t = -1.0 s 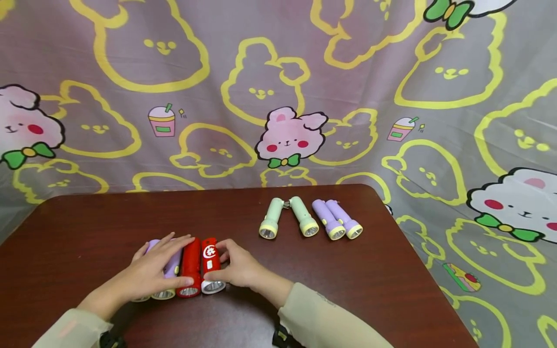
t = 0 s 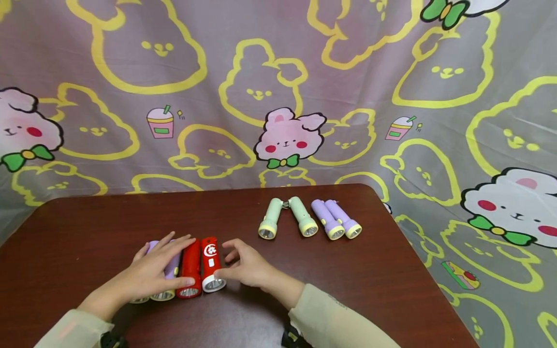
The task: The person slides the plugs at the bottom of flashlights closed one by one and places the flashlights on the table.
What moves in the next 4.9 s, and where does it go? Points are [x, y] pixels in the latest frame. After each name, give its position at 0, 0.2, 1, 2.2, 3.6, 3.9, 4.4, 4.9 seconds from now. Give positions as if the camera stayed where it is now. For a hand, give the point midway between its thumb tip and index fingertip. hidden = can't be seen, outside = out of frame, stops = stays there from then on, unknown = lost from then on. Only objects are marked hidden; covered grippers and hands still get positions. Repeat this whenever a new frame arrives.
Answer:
mint green flashlight: [271, 218] [271, 218] [271, 218] [271, 219] [266, 220] [272, 217] [271, 212] [262, 209]
right hand: [219, 262] [225, 257] [271, 233] [270, 216] [259, 225] [264, 219] [267, 210] [263, 210]

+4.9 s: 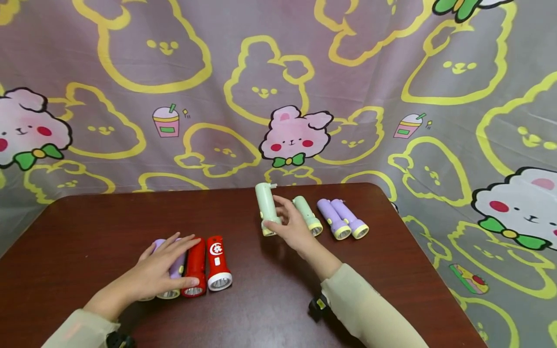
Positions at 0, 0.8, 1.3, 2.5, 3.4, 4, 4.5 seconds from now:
mint green flashlight: [267, 209] [268, 213] [265, 219] [249, 231] [244, 235] [247, 240] [246, 241]
left hand: [199, 262] [198, 259] [207, 238] [246, 206] [245, 212] [250, 219] [249, 220]
right hand: [268, 209] [267, 216] [262, 222] [248, 234] [241, 239] [244, 245] [244, 245]

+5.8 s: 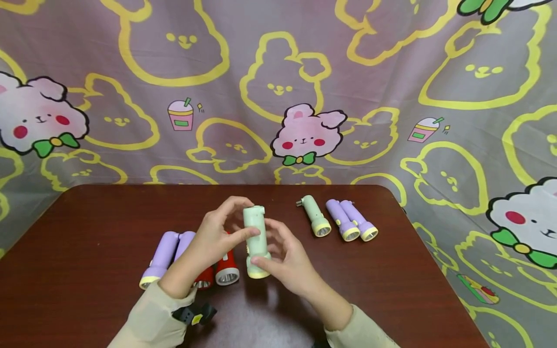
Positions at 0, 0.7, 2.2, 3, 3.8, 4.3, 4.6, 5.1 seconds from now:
mint green flashlight: [257, 241] [260, 241] [259, 243] [250, 249] [247, 250] [245, 251] stops
left hand: [256, 220] [249, 219] [213, 238] [216, 247] [217, 252] stops
right hand: [254, 241] [259, 237] [258, 238] [250, 243] [245, 245] [244, 246] [244, 247] [246, 258]

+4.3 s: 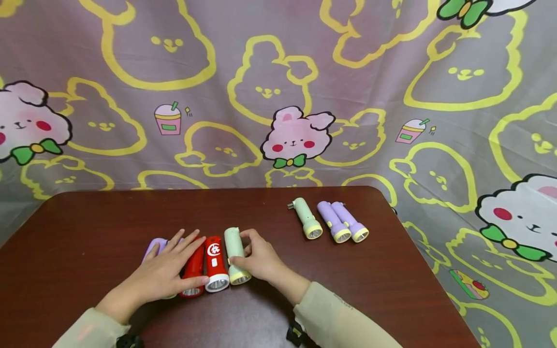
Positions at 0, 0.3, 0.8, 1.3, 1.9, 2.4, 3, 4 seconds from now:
right hand: [235, 250] [235, 251] [237, 263] [242, 276] [243, 274] [245, 272] [264, 260] [309, 215]

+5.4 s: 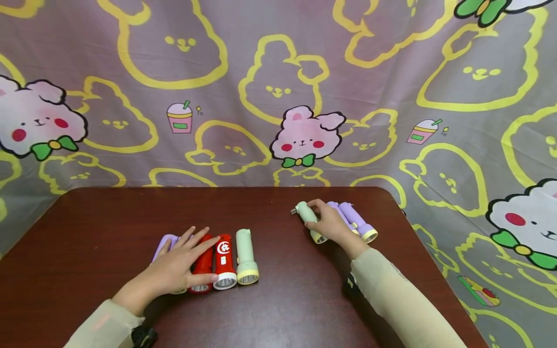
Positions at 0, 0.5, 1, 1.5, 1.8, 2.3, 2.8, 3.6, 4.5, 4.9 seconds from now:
mint green flashlight: [311, 221] [312, 222] [314, 224] [315, 225] [314, 225] [313, 227] [308, 230] [298, 242] [287, 240] [291, 238]
right hand: [307, 214] [309, 215] [310, 215] [312, 217] [312, 216] [309, 218] [305, 223] [292, 235] [283, 233] [287, 231]

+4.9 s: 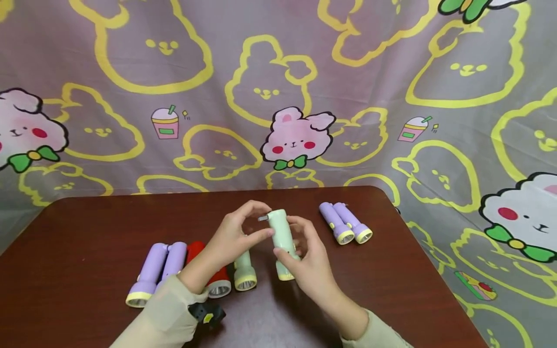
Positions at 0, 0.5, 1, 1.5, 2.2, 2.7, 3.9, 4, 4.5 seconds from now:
mint green flashlight: [284, 244] [286, 245] [281, 247] [282, 249] [279, 251] [278, 254] [278, 248] stops

